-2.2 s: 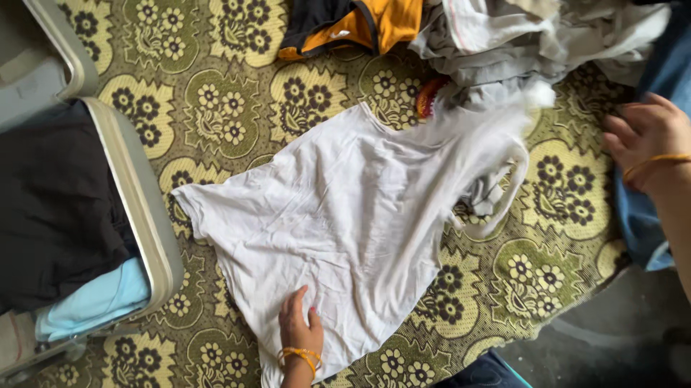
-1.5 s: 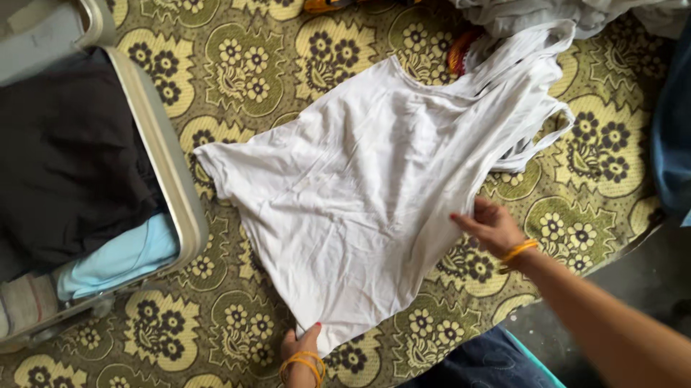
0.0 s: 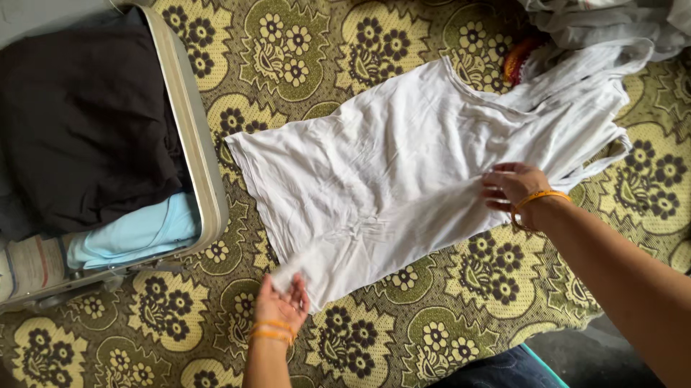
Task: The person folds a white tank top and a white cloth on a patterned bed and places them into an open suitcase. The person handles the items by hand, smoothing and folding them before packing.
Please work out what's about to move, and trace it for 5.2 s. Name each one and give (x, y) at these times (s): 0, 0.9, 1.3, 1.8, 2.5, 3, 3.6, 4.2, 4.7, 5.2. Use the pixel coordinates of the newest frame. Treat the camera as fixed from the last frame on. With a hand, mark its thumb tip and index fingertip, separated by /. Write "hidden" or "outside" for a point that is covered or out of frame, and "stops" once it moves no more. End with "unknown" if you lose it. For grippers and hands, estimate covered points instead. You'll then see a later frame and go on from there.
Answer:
white tank top: (410, 172) (425, 176) (406, 168) (418, 142) (440, 170) (438, 174) (454, 170) (437, 175) (420, 201) (317, 281)
left hand: (270, 274)/(292, 279) (317, 289)/(307, 283) (268, 181)/(267, 166) (243, 140)/(242, 142) (277, 247)/(279, 238) (289, 270)/(293, 253) (288, 221)/(281, 213) (281, 232)/(263, 218) (263, 243)/(253, 232) (174, 335)/(169, 318)
right hand: (489, 173)/(491, 170) (494, 205)/(507, 198) (420, 82)/(418, 54) (437, 45)/(439, 34) (490, 138)/(486, 132) (502, 144)/(495, 143) (587, 59)/(606, 24) (390, 240)/(377, 222) (308, 320)/(304, 305) outside

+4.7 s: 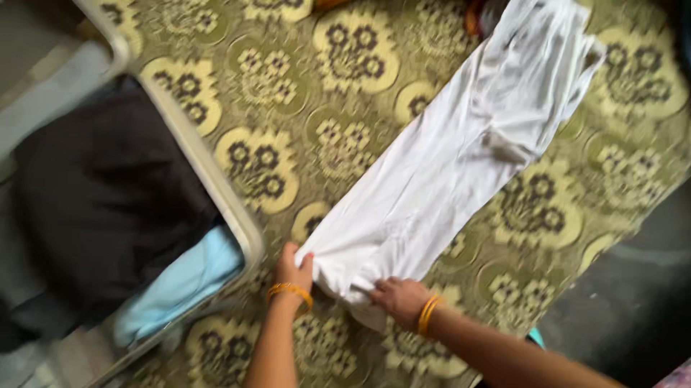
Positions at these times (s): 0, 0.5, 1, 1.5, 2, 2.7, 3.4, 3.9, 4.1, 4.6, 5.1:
white tank top: (448, 162) (373, 276) (397, 274) (417, 238) (429, 202) (419, 206) (464, 134) (426, 202) (429, 197) (438, 193) (435, 198)
left hand: (310, 255)/(297, 248) (250, 378)/(239, 364) (289, 317)/(286, 301) (384, 170)/(385, 166) (412, 134)/(391, 113) (419, 145)/(407, 136) (402, 236)/(403, 201) (393, 300)/(383, 292) (405, 302)/(398, 289) (385, 161)/(384, 160) (385, 131)/(385, 102)
right hand: (382, 312)/(372, 299) outside (407, 366)/(397, 344) (482, 211)/(478, 205) (505, 180)/(520, 171) (472, 185)/(464, 177) (546, 209)/(531, 198) (480, 300)/(476, 296) (481, 268)/(471, 257) (470, 140)/(470, 132) (459, 130)/(461, 104)

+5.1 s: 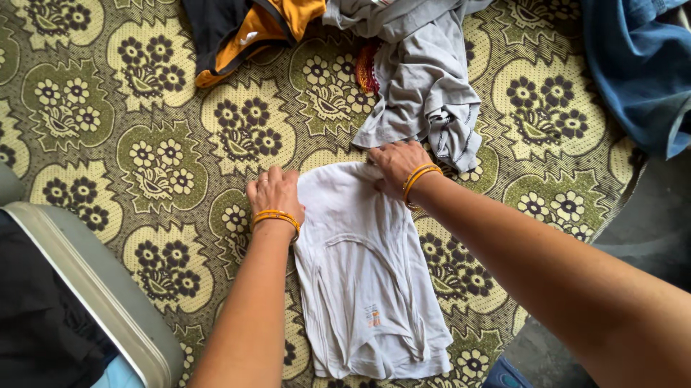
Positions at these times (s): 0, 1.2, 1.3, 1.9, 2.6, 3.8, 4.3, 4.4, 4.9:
white tank top: (365, 269) (361, 254) (364, 257) (361, 252) (341, 198) (348, 300) (347, 295) (345, 292) (340, 275)
left hand: (299, 206)/(293, 174) (287, 188)/(293, 185) (291, 190)/(293, 190) (303, 195)/(290, 192) (228, 124)/(225, 111) outside outside outside (332, 368)/(333, 353)
right hand: (378, 188)/(375, 159) (391, 169)/(377, 164) (391, 171)/(379, 167) (379, 165)/(381, 160) (359, 96)/(360, 88) (441, 377)/(425, 371) outside/(414, 378) outside/(410, 378) (402, 341)/(394, 324)

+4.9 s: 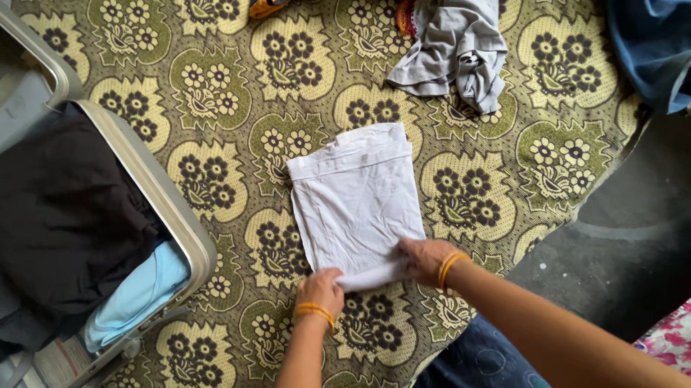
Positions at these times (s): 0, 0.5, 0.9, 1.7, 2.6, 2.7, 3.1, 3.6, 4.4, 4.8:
white tank top: (356, 207) (356, 206) (356, 196) (354, 175) (354, 174) (360, 187) (380, 220) (376, 215) (368, 211) (326, 266)
left hand: (339, 289)/(341, 278) (342, 293)/(360, 269) (332, 266)/(345, 252) (326, 228)/(340, 211) (326, 221)/(340, 197) (328, 234)/(343, 208) (338, 240)/(341, 219) (349, 232)/(356, 213) (352, 221)/(357, 197) (303, 270)/(306, 260)
right hand: (408, 267)/(402, 254) (410, 262)/(403, 254) (401, 246)/(395, 229) (394, 210)/(383, 192) (406, 201)/(395, 188) (408, 210)/(399, 198) (413, 190)/(407, 183) (402, 223)/(400, 208) (411, 214)/(396, 191) (368, 270)/(356, 245)

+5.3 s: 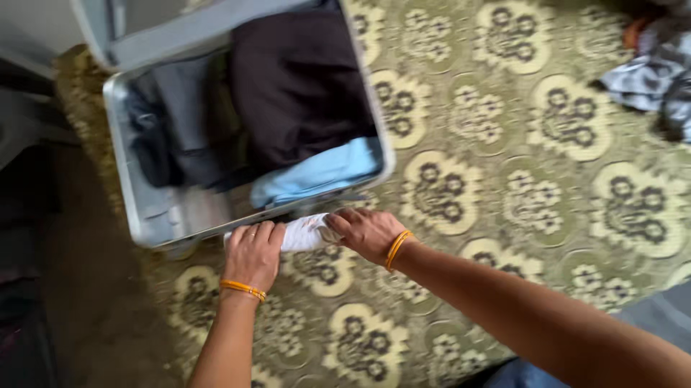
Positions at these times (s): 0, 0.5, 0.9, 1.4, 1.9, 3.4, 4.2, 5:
white tank top: (300, 233) (196, 205) (198, 206) (220, 216) (212, 217) hidden hidden hidden
left hand: (277, 244)/(281, 225) (171, 220)/(172, 206) (175, 211)/(180, 202) (200, 234)/(197, 218) (196, 228)/(188, 200) (549, 148)/(576, 90) (633, 88)/(667, 24) (659, 35)/outside
right hand: (337, 240)/(326, 214) (221, 205)/(205, 185) (230, 202)/(212, 194) (247, 207)/(238, 210) (243, 206)/(226, 200) (651, 141)/(631, 121) outside/(687, 73) outside

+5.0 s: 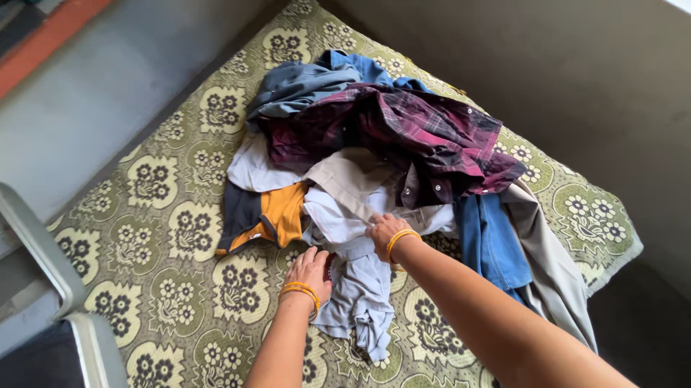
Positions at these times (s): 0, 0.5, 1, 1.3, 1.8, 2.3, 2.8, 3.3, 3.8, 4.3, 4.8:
white cloth with striped border: (345, 219) (345, 219) (348, 217) (359, 218) (359, 267) (258, 371) outside outside outside outside outside
left hand: (329, 283)/(325, 252) (343, 267)/(340, 242) (340, 258)/(325, 216) (324, 254)/(330, 244) (250, 308)/(264, 304) outside outside outside outside outside outside
right hand: (383, 252)/(368, 239) (369, 238)/(362, 230) (365, 232)/(355, 234) (353, 257)/(342, 260) (264, 365)/(252, 344) (366, 384)/(366, 364) outside outside outside outside outside

